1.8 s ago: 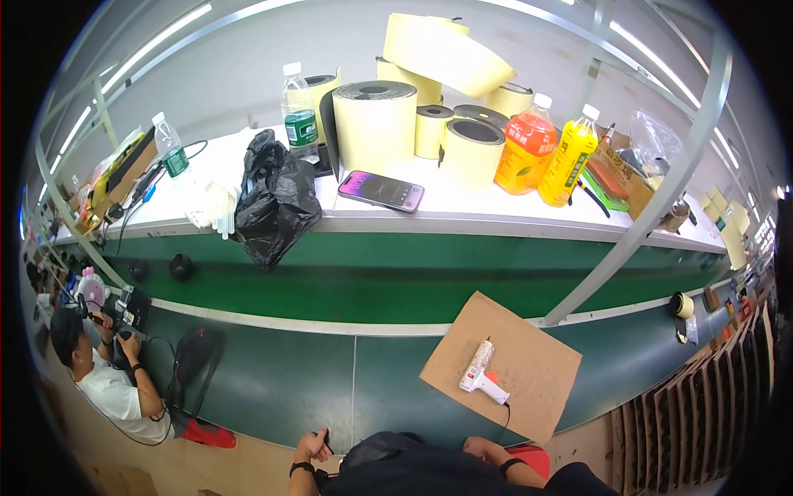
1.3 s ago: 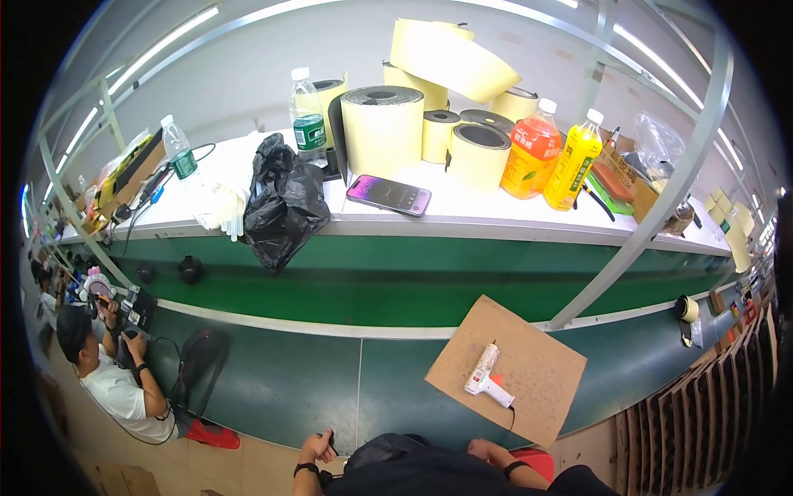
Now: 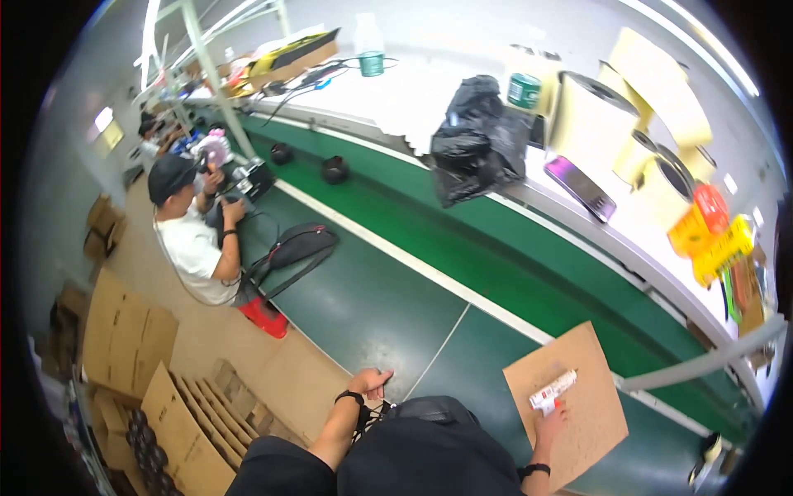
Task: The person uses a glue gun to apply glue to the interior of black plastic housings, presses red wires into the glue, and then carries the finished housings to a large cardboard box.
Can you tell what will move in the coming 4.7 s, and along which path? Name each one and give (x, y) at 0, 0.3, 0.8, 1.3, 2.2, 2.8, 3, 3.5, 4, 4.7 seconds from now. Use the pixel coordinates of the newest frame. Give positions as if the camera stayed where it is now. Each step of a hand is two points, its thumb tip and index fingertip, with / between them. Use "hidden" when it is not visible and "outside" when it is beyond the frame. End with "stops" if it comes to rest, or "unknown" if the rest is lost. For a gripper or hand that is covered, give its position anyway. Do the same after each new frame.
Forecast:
white hot glue gun: (551, 393) (563, 393) (552, 411) (551, 407) (579, 415) (554, 434) (557, 429) (553, 421) stops
round black plastic housing: (335, 170) (335, 170) (335, 170) (335, 170) (335, 170) (335, 170) (335, 170) hidden hidden (490, 369)
left hand: (393, 371)/(380, 395) (385, 369)/(374, 394) (387, 366)/(371, 392) (385, 366)/(370, 392) (383, 366)/(369, 392) (370, 324)/(373, 328) (367, 247)/(368, 252) (375, 194)/(366, 180) (381, 228)/(384, 212) (458, 423)/(492, 360)
right hand: (540, 414)/(562, 401) (548, 409)/(564, 396) (540, 424)/(539, 425) (537, 424)/(536, 425) (568, 435)/(562, 435) (540, 446)/(545, 449) (543, 444)/(549, 446) (499, 472)/(510, 473) (490, 451)/(495, 446) (513, 404)/(500, 364)

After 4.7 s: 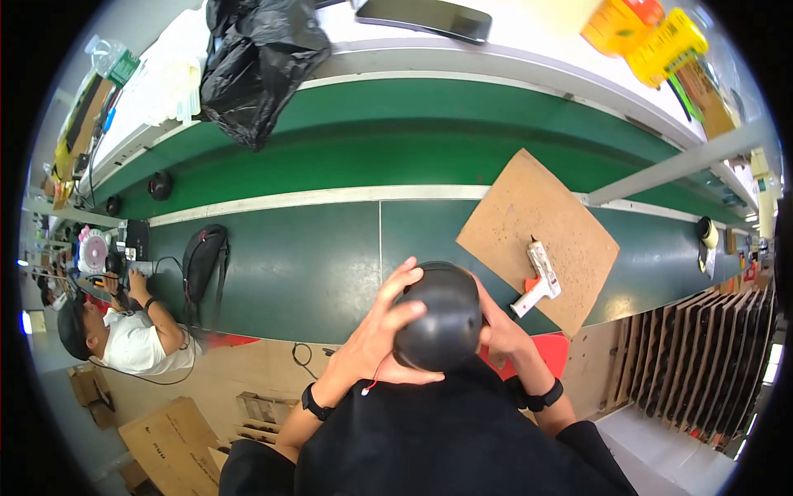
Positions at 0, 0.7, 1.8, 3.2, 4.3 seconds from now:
white hot glue gun: (540, 275) (540, 275) (545, 270) (426, 356) (422, 354)
round black plastic housing: (434, 316) (495, 388) (386, 295) (414, 317) (414, 317)
left hand: (441, 370)/(430, 307) (456, 407)/(473, 406) (386, 308)/(372, 286) (410, 302)/(413, 301) (382, 330)/(383, 328)
right hand: (487, 329)/(450, 268) (493, 424)/(533, 331) (532, 279)/(537, 285) (438, 380)/(441, 367) (436, 380)/(442, 367)

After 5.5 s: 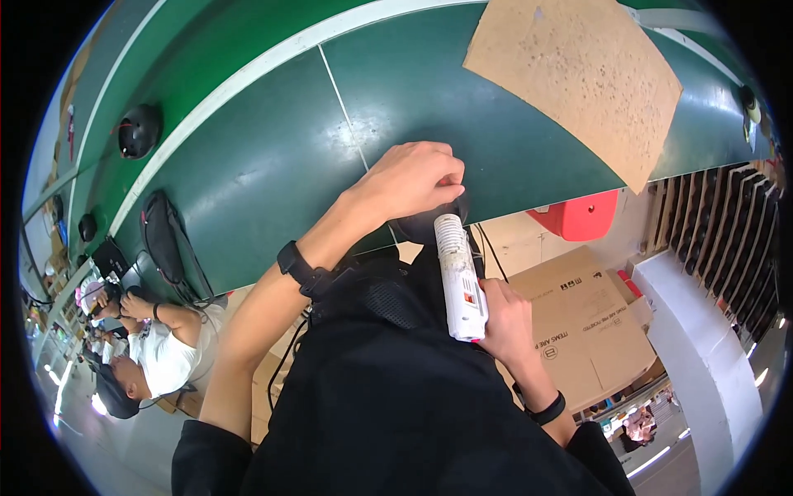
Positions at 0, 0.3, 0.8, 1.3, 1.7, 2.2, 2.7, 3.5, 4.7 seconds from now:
white hot glue gun: (460, 278) (463, 278) (471, 278) (477, 279) (466, 289) (566, 262) (576, 235) (500, 243) (384, 234)
round black plastic housing: (429, 211) (429, 211) (429, 211) (429, 211) (429, 211) (435, 151) (428, 95) stops
round black plastic housing: (139, 130) (139, 130) (139, 130) (139, 130) (139, 130) (139, 130) (201, 88) (298, 156) (348, 178)
left hand: (456, 190)/(445, 185) (451, 190)/(446, 185) (411, 227)/(414, 222) (406, 235)/(410, 230) (388, 251)/(404, 171) (439, 192)/(439, 116) (200, 100)/(157, 100) (302, 204)/(250, 157) (346, 137)/(361, 134)
right hand: (465, 311)/(478, 287) (467, 310)/(480, 290) (471, 312)/(486, 295) (480, 319)/(490, 300) (471, 325)/(482, 298) (549, 310)/(553, 276) (558, 279)/(559, 250) (498, 294)/(513, 254) (420, 261)/(403, 232)

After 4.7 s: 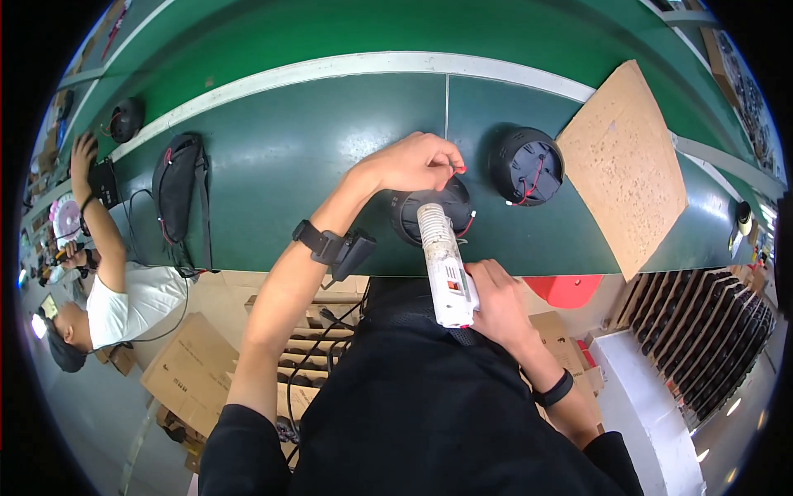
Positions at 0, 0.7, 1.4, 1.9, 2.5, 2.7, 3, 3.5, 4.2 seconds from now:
white hot glue gun: (446, 268) (452, 263) (461, 264) (482, 274) (461, 284) (461, 279) (457, 269) (440, 267) (442, 262)
round black plastic housing: (432, 211) (432, 211) (432, 211) (421, 205) (410, 197) stops
left hand: (445, 171)/(455, 173) (439, 168)/(445, 171) (400, 213)/(407, 211) (405, 193)/(410, 158) (389, 236)/(383, 240) (388, 232)/(384, 236) (369, 192)/(371, 196) (389, 162)/(397, 158) (389, 163)/(394, 157)
right hand: (469, 299)/(467, 271) (456, 296)/(469, 272) (463, 299)/(476, 277) (484, 307)/(482, 282) (471, 311)/(471, 286) (471, 304)/(473, 284) (468, 297)/(470, 279) (454, 293)/(456, 269) (453, 290)/(462, 276)

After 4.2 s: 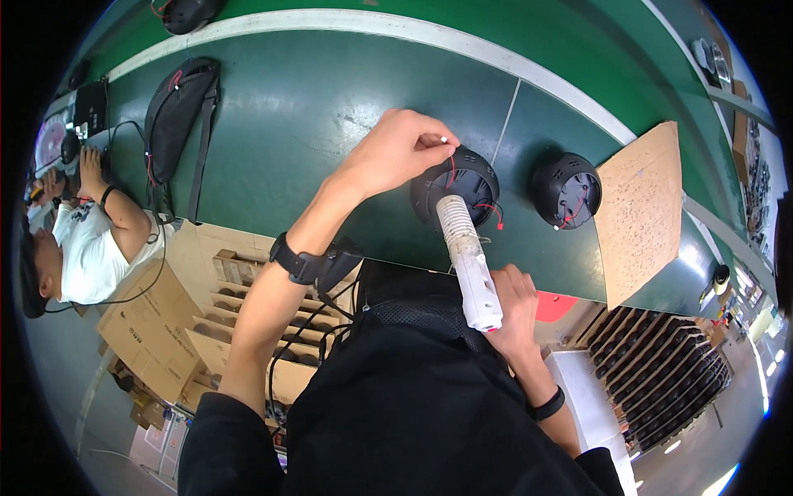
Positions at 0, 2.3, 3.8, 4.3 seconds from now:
white hot glue gun: (470, 264) (538, 291) (563, 301) (524, 301)
translucent glue stick: hidden hidden (399, 108) (339, 293)
right hand: (474, 294)/(487, 282) (511, 294)/(510, 265) (534, 297)/(530, 276) (509, 296)/(509, 273)

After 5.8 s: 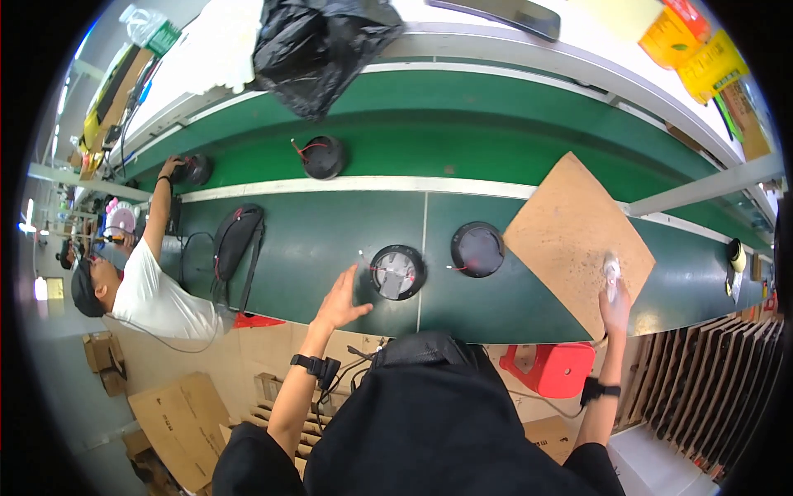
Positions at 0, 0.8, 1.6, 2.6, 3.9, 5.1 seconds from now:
round black plastic housing: (477, 249) (470, 251) (360, 374) (298, 476) (304, 490) hidden
round black plastic housing: (396, 272) (395, 299) (376, 465) outside (328, 495) hidden
left hand: (368, 304)/(357, 264) (421, 308)/(384, 274) (380, 454)/(369, 463) outside (360, 491)/(360, 489) (348, 391)/(349, 392)
right hand: (603, 292)/(611, 278) (470, 263)/(471, 211) (368, 381)/(334, 345) (307, 482)/(285, 481) (330, 452)/(333, 448) (494, 395)/(492, 391)

